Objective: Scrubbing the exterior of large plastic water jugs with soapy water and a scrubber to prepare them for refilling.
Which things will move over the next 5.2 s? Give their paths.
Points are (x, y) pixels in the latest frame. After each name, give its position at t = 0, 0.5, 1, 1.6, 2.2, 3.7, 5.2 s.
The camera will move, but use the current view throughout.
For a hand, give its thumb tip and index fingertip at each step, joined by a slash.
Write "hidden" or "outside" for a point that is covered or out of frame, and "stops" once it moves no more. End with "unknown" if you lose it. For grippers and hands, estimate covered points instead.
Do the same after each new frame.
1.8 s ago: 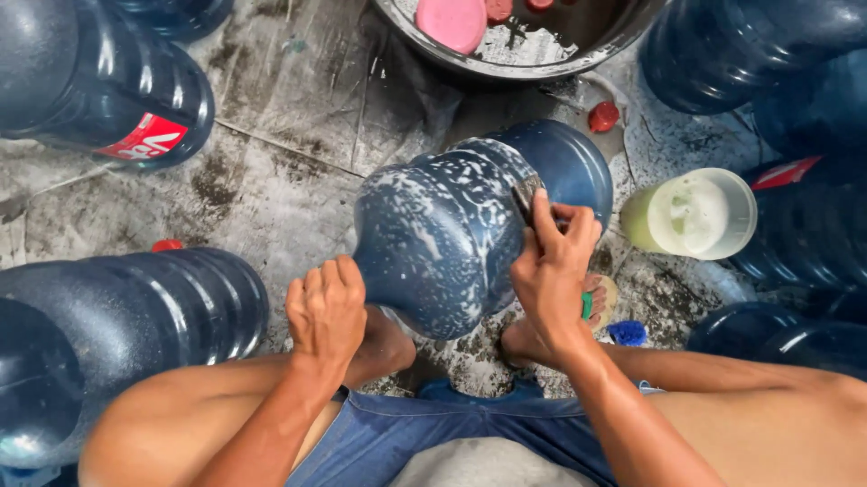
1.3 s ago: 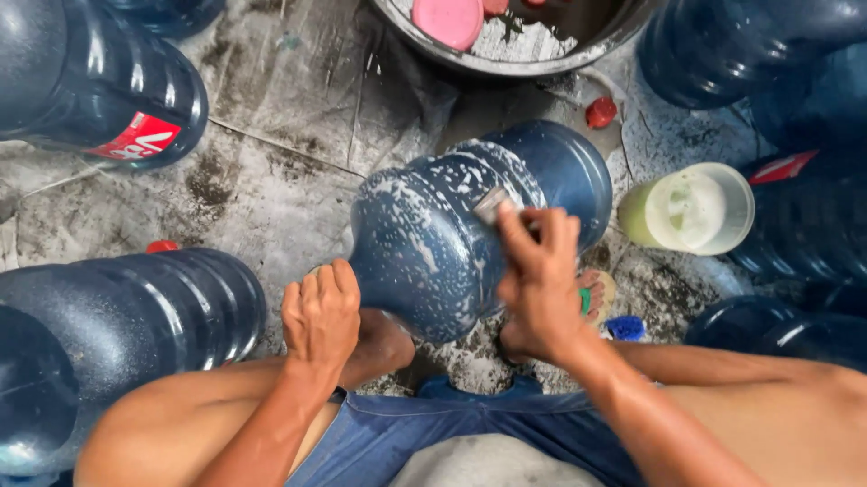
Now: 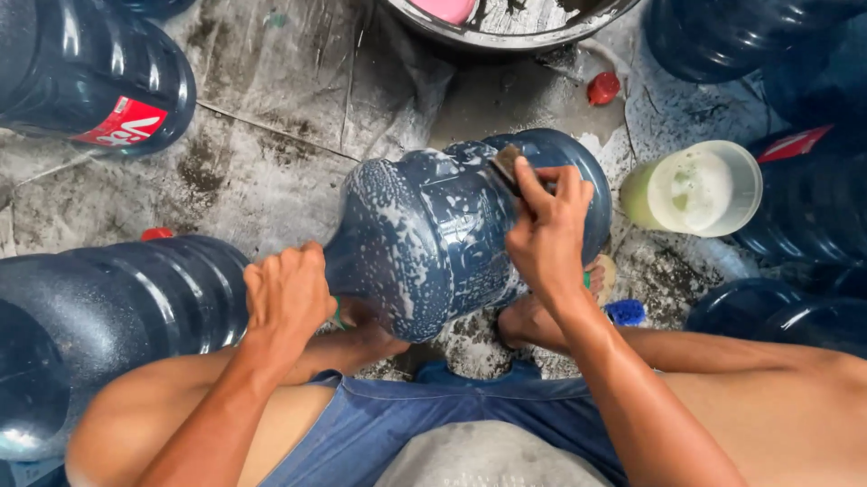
soapy blue water jug: (463, 231) (480, 248) (450, 201) (448, 217) (465, 226) (456, 209) (434, 199)
small dark scrubbing pad: (508, 165) (506, 160) (495, 142) (535, 236) (555, 224) (504, 170) (509, 242)
left hand: (314, 285)/(305, 272) (329, 290)/(325, 260) (300, 250)/(308, 231) (332, 330)/(329, 305) (338, 326)/(326, 272) (308, 261)/(306, 246) (316, 291)/(298, 280)
right hand: (520, 203)/(514, 164) (525, 192)/(511, 153) (495, 179)/(495, 144) (525, 262)/(543, 229) (548, 255)/(562, 215) (517, 204)/(502, 168) (516, 269)/(506, 235)

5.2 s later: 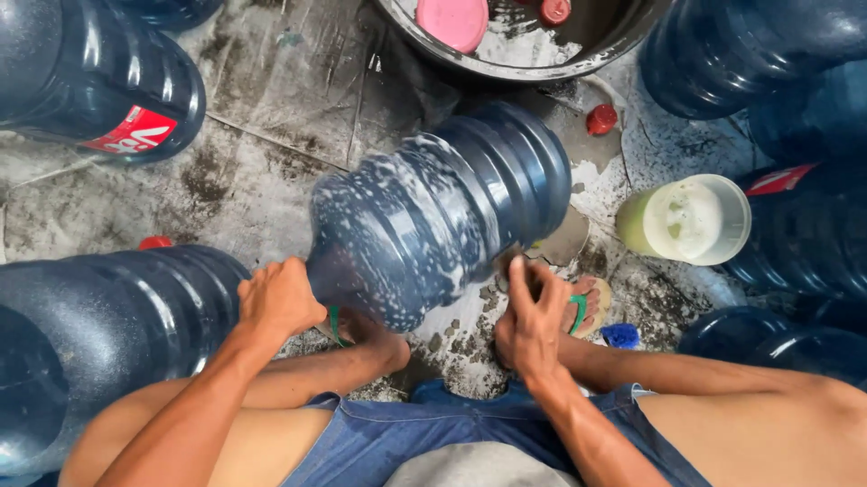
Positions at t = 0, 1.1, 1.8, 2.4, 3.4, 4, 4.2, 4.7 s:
soapy blue water jug: (436, 216) (450, 231) (460, 234) (460, 248) (454, 222) (409, 209) (417, 211) (415, 204)
small dark scrubbing pad: (512, 264) (502, 200) (480, 153) (480, 164) (684, 205) (643, 172) (484, 185) (495, 210)
left hand: (315, 305)/(297, 293) (317, 285)/(307, 285) (307, 276)/(310, 274) (298, 251)/(308, 271) (295, 281)/(298, 276) (294, 324)/(283, 287) (299, 310)/(287, 285) (313, 323)/(302, 309)
right hand: (517, 291)/(510, 257) (503, 253)/(495, 196) (495, 194)/(485, 149) (495, 195)/(484, 149) (689, 227)/(684, 210) (639, 196)/(660, 171) (489, 216)/(495, 186) (493, 234)/(504, 202)

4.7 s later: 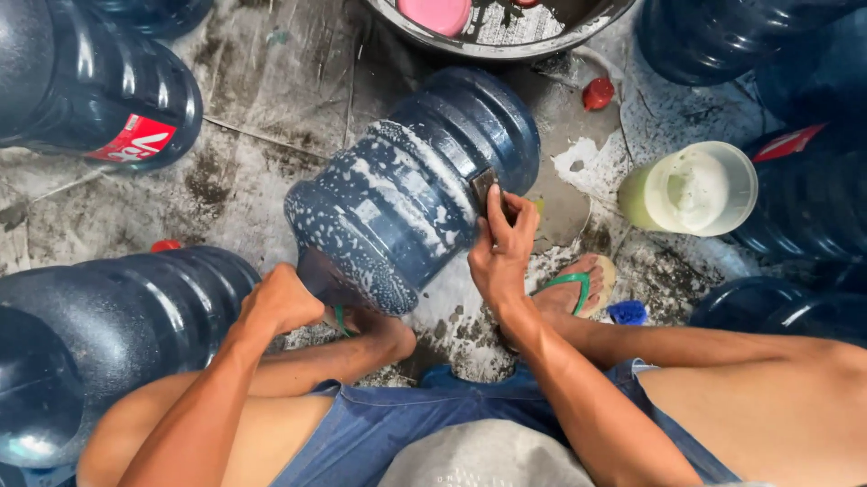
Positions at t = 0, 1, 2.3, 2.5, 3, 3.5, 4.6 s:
soapy blue water jug: (409, 192) (406, 220) (407, 226) (404, 220) (397, 216) (396, 214) (397, 225)
small dark scrubbing pad: (485, 189) (511, 178) (486, 192) (522, 200) (516, 186) (486, 159) (469, 157)
left hand: (319, 315)/(307, 303) (290, 308)/(279, 268) (275, 305)/(270, 276) (276, 307)/(270, 281) stops
right hand: (486, 214)/(492, 180) (508, 209)/(512, 175) (486, 228)/(483, 190) (510, 227)/(522, 195) (508, 214)/(518, 181) (494, 192)/(488, 158) (480, 195)/(470, 152)

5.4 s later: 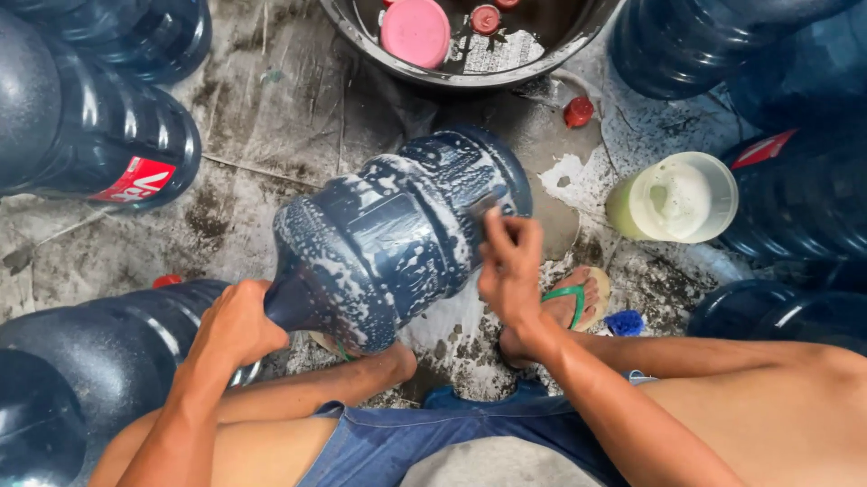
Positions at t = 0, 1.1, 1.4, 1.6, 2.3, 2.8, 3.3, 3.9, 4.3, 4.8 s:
soapy blue water jug: (397, 238) (386, 212) (383, 206) (387, 208) (378, 255) (385, 255) (386, 282) (386, 280) (387, 275) (384, 272)
small dark scrubbing pad: (485, 211) (496, 197) (489, 218) (496, 234) (671, 192) (481, 249) (503, 244) (508, 249) (472, 225) (468, 183)
left hand: (278, 334)/(276, 315) (275, 335)/(272, 320) (275, 335)/(270, 320) (275, 332)/(273, 320) (218, 319)/(230, 268) (212, 316)/(210, 313) (217, 350)/(217, 346) (230, 363)/(224, 351) (238, 355)/(230, 339) (237, 360)/(231, 347)
right hand: (485, 240)/(486, 209) (489, 221)/(499, 187) (481, 242)/(489, 209) (491, 254)/(499, 224) (673, 202)/(688, 197) (486, 285)/(483, 246) (508, 278)/(501, 238) (511, 282)/(506, 246) (483, 265)/(472, 223) (481, 202)/(463, 180)

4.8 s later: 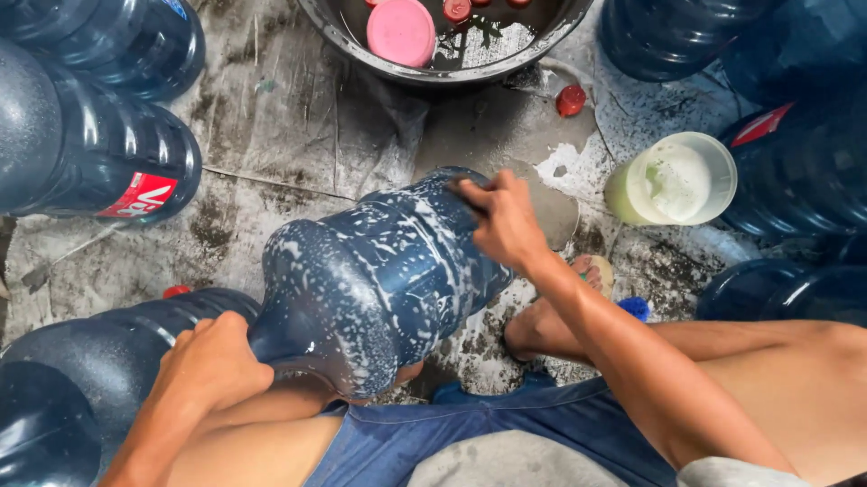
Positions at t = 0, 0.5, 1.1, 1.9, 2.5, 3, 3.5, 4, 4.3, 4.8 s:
soapy blue water jug: (382, 280) (385, 292) (386, 283) (386, 278) (389, 272) (386, 257) (387, 249) (412, 263) (386, 257) (385, 239)
small dark scrubbing pad: (461, 188) (465, 195) (482, 189) (482, 256) (508, 234) (487, 228) (543, 146) (663, 174) (659, 146) (451, 198)
left hand: (242, 374)/(237, 362) (240, 374)/(230, 360) (245, 363)/(236, 362) (253, 375)/(236, 348) (264, 372)/(237, 364) (252, 358)/(247, 333) (244, 324)/(241, 317) (255, 323)/(268, 300) (274, 236)/(280, 200) (371, 198)/(339, 172)
right hand: (473, 205)/(455, 185) (488, 212)/(465, 191) (505, 207)/(480, 183) (501, 293)/(486, 251) (506, 282)/(496, 243) (483, 270)/(487, 223) (570, 188)/(527, 145) (683, 202)/(676, 182) (672, 175)/(667, 141) (494, 233)/(452, 194)

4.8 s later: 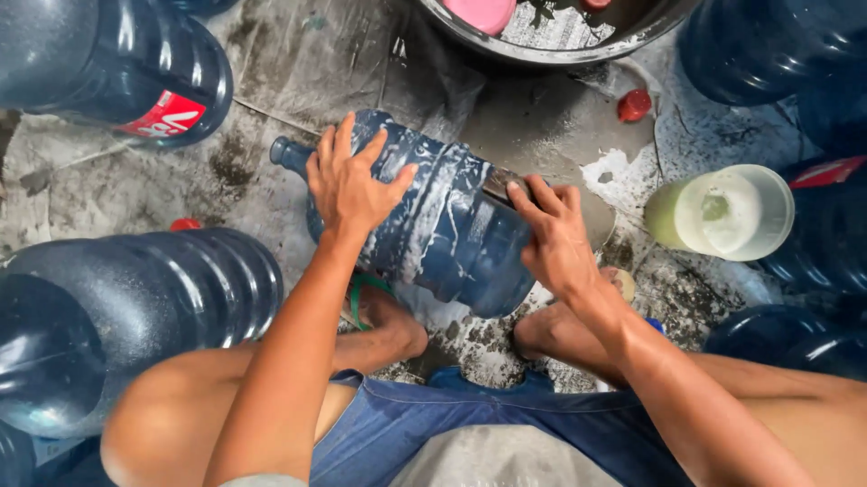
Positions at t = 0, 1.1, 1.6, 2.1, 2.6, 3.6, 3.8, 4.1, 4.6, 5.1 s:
soapy blue water jug: (417, 214) (417, 218) (421, 217) (428, 207) (432, 201) (432, 212) (430, 213) (432, 213) (430, 216) (432, 234)
small dark scrubbing pad: (503, 185) (466, 198) (485, 183) (482, 202) (464, 256) (469, 191) (475, 195) (459, 246) (554, 149) (715, 216)
left hand: (413, 169)/(383, 135) (415, 168)/(388, 132) (420, 165)/(394, 132) (423, 149)/(396, 120) (427, 138)/(397, 116) (415, 163)/(381, 140) (416, 165)/(383, 141) (416, 168)/(383, 145) (415, 176)/(380, 149) (308, 212)/(313, 172)
right hand: (538, 231)/(506, 182) (517, 243)/(470, 193) (531, 228)/(488, 180) (517, 246)/(487, 198) (514, 271)/(470, 253) (521, 228)/(470, 188) (531, 227)/(477, 190) (511, 252)/(462, 238) (580, 185)/(547, 146) (731, 234)/(725, 220)

